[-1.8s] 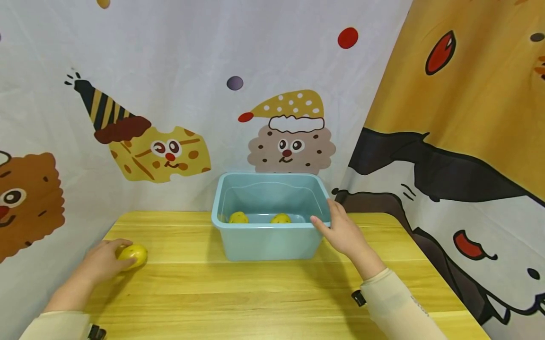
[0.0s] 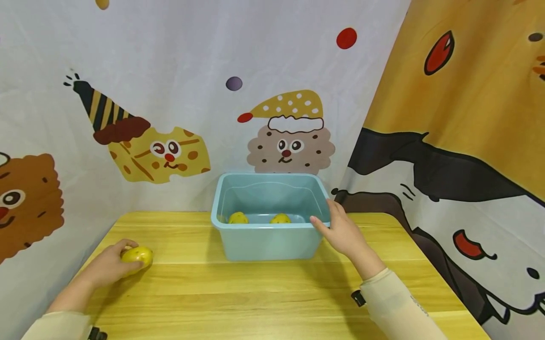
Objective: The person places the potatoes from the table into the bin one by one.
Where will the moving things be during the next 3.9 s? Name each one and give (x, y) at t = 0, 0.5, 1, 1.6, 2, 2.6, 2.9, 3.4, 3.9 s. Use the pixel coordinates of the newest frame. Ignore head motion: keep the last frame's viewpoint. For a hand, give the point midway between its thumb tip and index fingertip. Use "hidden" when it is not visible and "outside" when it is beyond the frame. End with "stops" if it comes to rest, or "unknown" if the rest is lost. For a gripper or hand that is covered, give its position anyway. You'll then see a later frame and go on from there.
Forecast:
yellow potato: (137, 257) (138, 258) (140, 255) (142, 252) (148, 247) (151, 244) (154, 241) (159, 237) (163, 232)
left hand: (141, 255) (142, 255) (144, 253) (147, 251) (152, 246) (156, 243) (159, 241) (165, 236) (168, 232)

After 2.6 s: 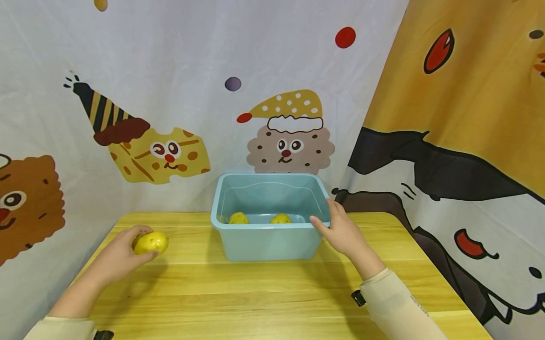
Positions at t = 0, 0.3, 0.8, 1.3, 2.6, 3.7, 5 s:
yellow potato: (151, 245) (154, 242) (159, 238) (163, 233) (180, 221) (193, 211) (216, 200)
left hand: (156, 244) (159, 241) (164, 237) (168, 233) (185, 222) (198, 212) (222, 201)

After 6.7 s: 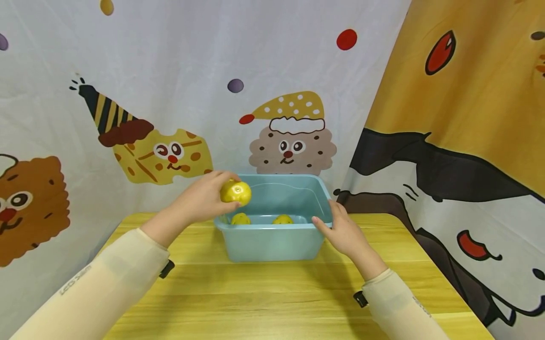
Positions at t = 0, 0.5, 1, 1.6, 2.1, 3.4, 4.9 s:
yellow potato: (236, 194) (239, 196) (242, 197) (244, 197) (244, 197) (246, 200) (245, 218)
left hand: (241, 194) (245, 196) (247, 198) (248, 196) (250, 196) (253, 199) (254, 198)

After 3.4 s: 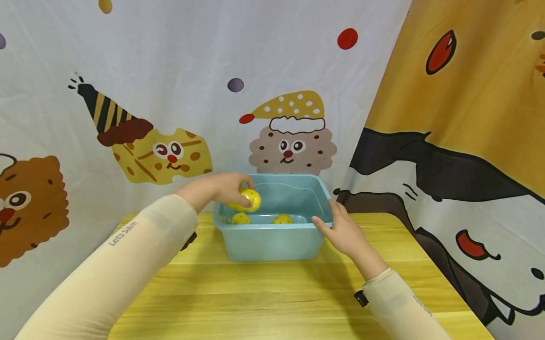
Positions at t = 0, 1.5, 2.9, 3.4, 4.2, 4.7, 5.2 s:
yellow potato: (246, 200) (245, 218) stops
left hand: (253, 199) (254, 198) (254, 204) (250, 206) (243, 211) (242, 213) (239, 212)

